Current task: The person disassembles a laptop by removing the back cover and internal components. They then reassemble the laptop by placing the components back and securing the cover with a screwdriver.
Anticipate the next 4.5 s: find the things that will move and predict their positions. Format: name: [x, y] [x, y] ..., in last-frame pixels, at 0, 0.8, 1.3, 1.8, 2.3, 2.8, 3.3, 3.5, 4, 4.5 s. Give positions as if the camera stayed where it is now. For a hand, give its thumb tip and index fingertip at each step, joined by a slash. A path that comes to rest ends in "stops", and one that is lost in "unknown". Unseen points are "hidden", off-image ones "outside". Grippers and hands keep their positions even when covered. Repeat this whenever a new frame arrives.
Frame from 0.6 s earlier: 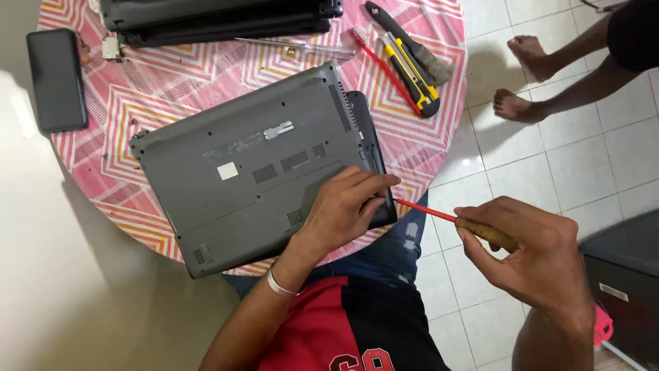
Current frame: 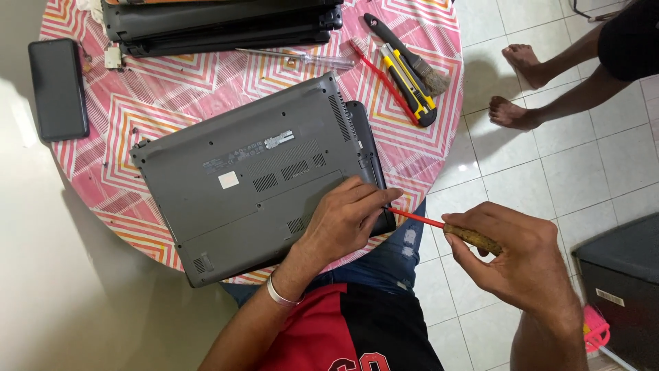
red screwdriver with brown and red handle: [449, 228] [420, 225] [384, 227] [406, 224] [409, 225] [418, 223] [427, 211] [442, 205] [447, 213] [413, 213]
left hand: [378, 204]/[399, 192] [380, 207]/[394, 196] [380, 215]/[384, 209] [384, 212]/[397, 210] [389, 219]/[397, 210] [388, 220]/[397, 216] [383, 216]/[392, 207] [383, 216]/[386, 208] [379, 206]/[378, 209] [259, 212]/[260, 212]
right hand: [446, 235]/[448, 223] [423, 234]/[430, 232] [384, 214]/[372, 215] [405, 225]/[389, 196] [405, 218]/[391, 191] [397, 221]/[402, 192] [415, 207]/[428, 167] [434, 200]/[465, 156] [446, 208]/[484, 173] [425, 202]/[457, 175]

